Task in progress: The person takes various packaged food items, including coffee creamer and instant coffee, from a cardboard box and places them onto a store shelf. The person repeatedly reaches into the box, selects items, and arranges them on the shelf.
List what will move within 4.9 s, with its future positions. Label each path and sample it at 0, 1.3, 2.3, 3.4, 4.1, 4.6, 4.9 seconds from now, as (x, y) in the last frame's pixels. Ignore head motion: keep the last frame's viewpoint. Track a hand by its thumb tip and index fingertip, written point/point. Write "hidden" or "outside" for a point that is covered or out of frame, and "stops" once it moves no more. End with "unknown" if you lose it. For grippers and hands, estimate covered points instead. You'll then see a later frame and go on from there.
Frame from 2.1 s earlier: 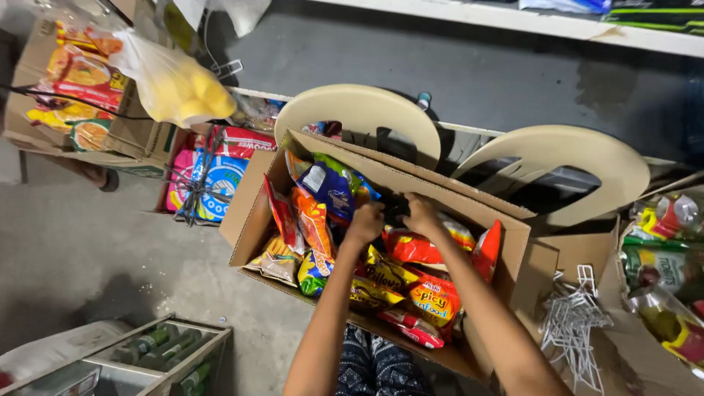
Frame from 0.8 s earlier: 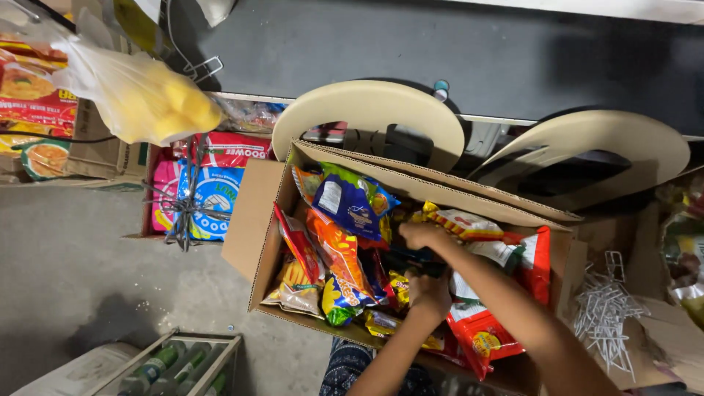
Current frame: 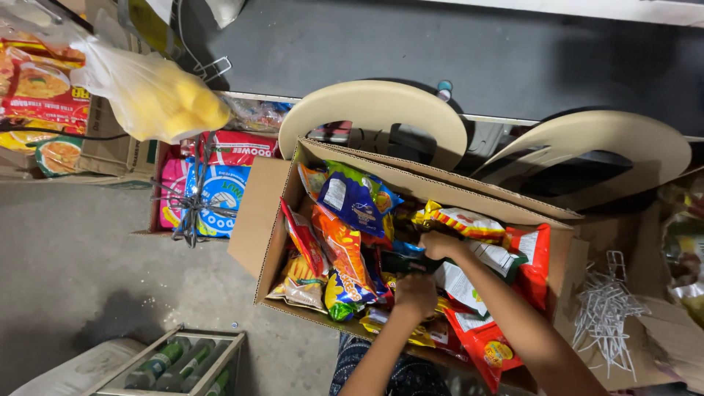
light blue Bear Brand milk pouch: (407, 259) outside outside outside outside outside outside
left hand: (429, 293)/(426, 291) (646, 306)/(625, 261) outside outside outside outside outside
right hand: (428, 253)/(421, 251) outside outside outside outside outside outside

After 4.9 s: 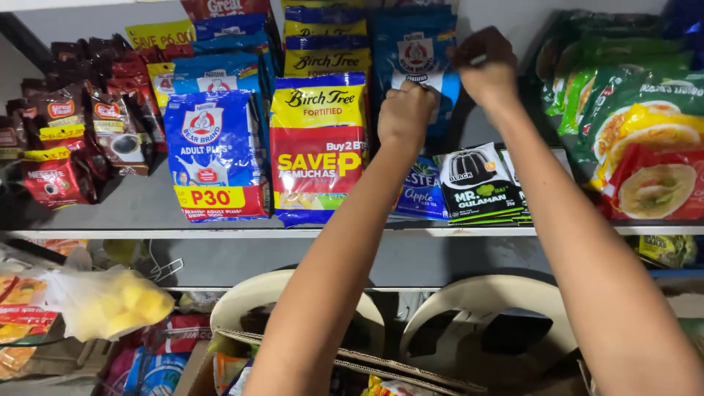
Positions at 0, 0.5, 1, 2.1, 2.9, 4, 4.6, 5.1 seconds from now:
left hand: (412, 102)/(411, 103) (417, 110)/(420, 106) (421, 124)/(426, 108) (432, 121)/(432, 90) (311, 367)/(315, 353) (361, 390)/(352, 380) (350, 382)/(328, 350) (355, 386)/(338, 346)
right hand: (443, 56)/(460, 51) (455, 42)/(455, 45) (442, 76)/(448, 76) (444, 84)/(462, 59) (349, 349)/(343, 341) (347, 337)/(347, 322) (345, 327)/(345, 311) (357, 342)/(360, 323)

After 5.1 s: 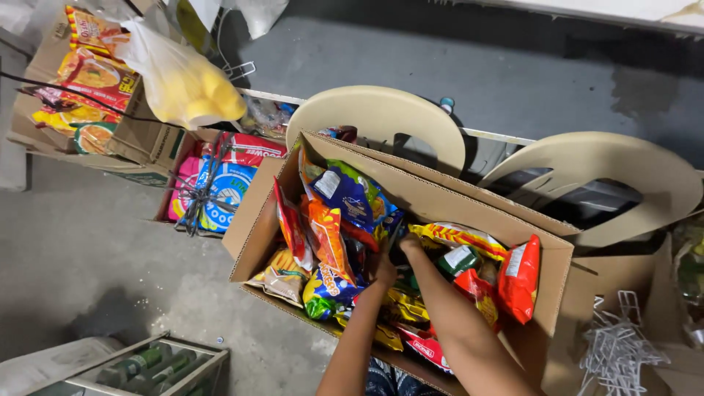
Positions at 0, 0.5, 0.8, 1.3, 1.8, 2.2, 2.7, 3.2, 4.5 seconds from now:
light blue Bear Brand milk pouch: (396, 233) (407, 235) (413, 238) (431, 262) (433, 286) (437, 265) (452, 269) (493, 292) (499, 261)
left hand: (396, 271)/(384, 234) (409, 293)/(400, 279) (403, 293)/(397, 284) (407, 246)/(405, 232) (410, 242)/(405, 250) (402, 244)/(405, 248) (413, 254)/(415, 252) (458, 306)/(438, 255) (456, 223)/(448, 181)
right hand: (402, 234)/(407, 218) (400, 255)/(409, 254) (400, 259)/(408, 257) (435, 287)/(444, 286) (455, 307)/(458, 300) (456, 284)/(468, 276) (482, 274)/(483, 278) (549, 280)/(558, 284) (586, 284)/(578, 250)

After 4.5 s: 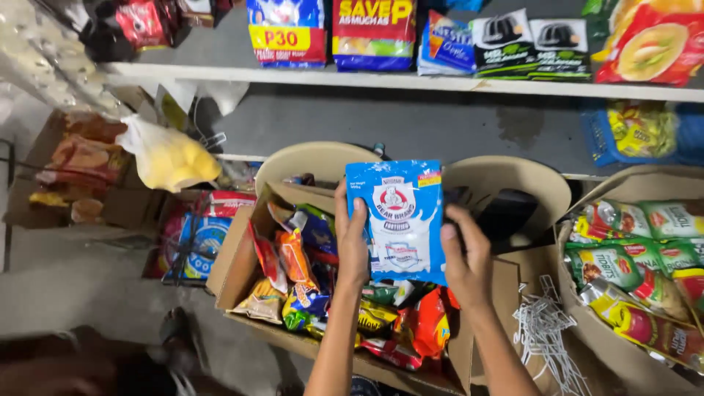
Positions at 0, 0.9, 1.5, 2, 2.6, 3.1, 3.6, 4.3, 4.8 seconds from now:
light blue Bear Brand milk pouch: (396, 222) (483, 177) outside outside outside outside outside outside hidden
left hand: (360, 198)/(356, 175) (434, 162)/(423, 140) outside outside outside (453, 33)/(490, 8) (459, 29)/(481, 16) (470, 82)/(466, 41) (390, 174)/(394, 144)
right hand: (449, 226)/(448, 209) (524, 171)/(520, 130) (542, 12)/outside outside outside outside outside (481, 62)/(507, 32) (455, 143)/(462, 115)

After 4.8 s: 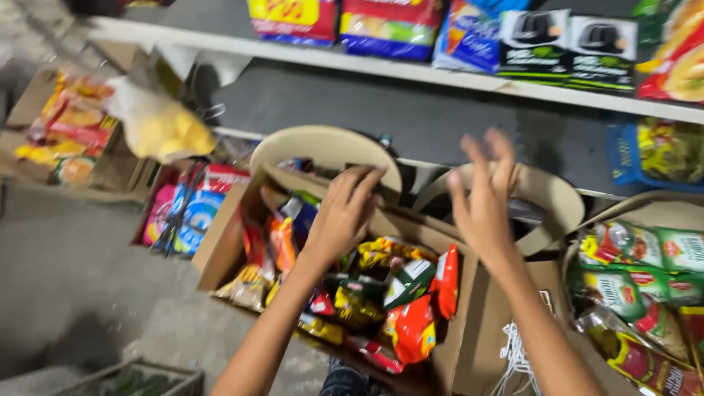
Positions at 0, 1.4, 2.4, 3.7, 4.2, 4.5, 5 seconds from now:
red and white Coffee mate pouch: hidden hidden hidden (379, 239) (265, 181) (228, 201) (246, 187)
left hand: (372, 202)/(380, 169) (338, 281)/(332, 275) (339, 272)/(341, 267) (348, 253)/(356, 223) (272, 207)/(271, 188) (239, 223)/(232, 201) (257, 210)/(251, 193)
right hand: (453, 174)/(465, 142) (360, 270)/(371, 259) (364, 263)/(369, 260) (388, 260)/(387, 250) (362, 249)/(360, 247) (358, 263)/(360, 257) (359, 273)/(362, 264)

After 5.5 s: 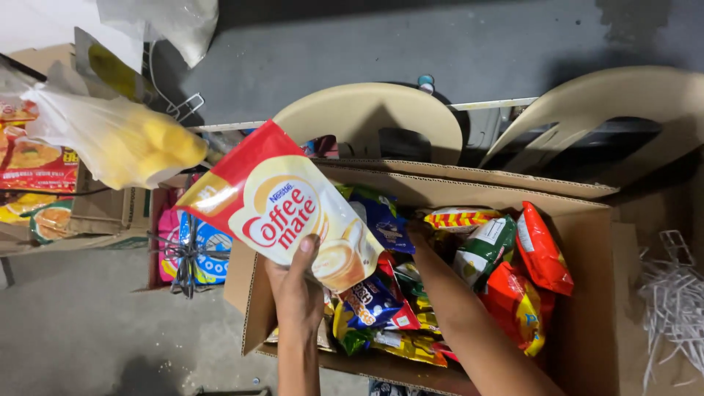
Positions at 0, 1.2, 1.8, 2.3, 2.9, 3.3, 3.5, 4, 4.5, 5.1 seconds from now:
red and white Coffee mate pouch: (288, 211) (289, 219) (296, 218) (385, 245) (673, 298) outside outside outside outside outside
small red Nescafe coffee packet: hidden hidden (450, 261) (453, 318) hidden hidden hidden hidden hidden hidden
left hand: (310, 240)/(300, 220) (310, 248)/(299, 230) (319, 256)/(312, 232) (399, 276)/(394, 249) (650, 314)/(621, 289) outside outside outside outside (648, 248)/(646, 228)
right hand: (409, 225)/(412, 215) (429, 234)/(432, 231) (463, 258)/(466, 238) (451, 257)/(460, 264) outside/(680, 274) outside outside outside outside outside

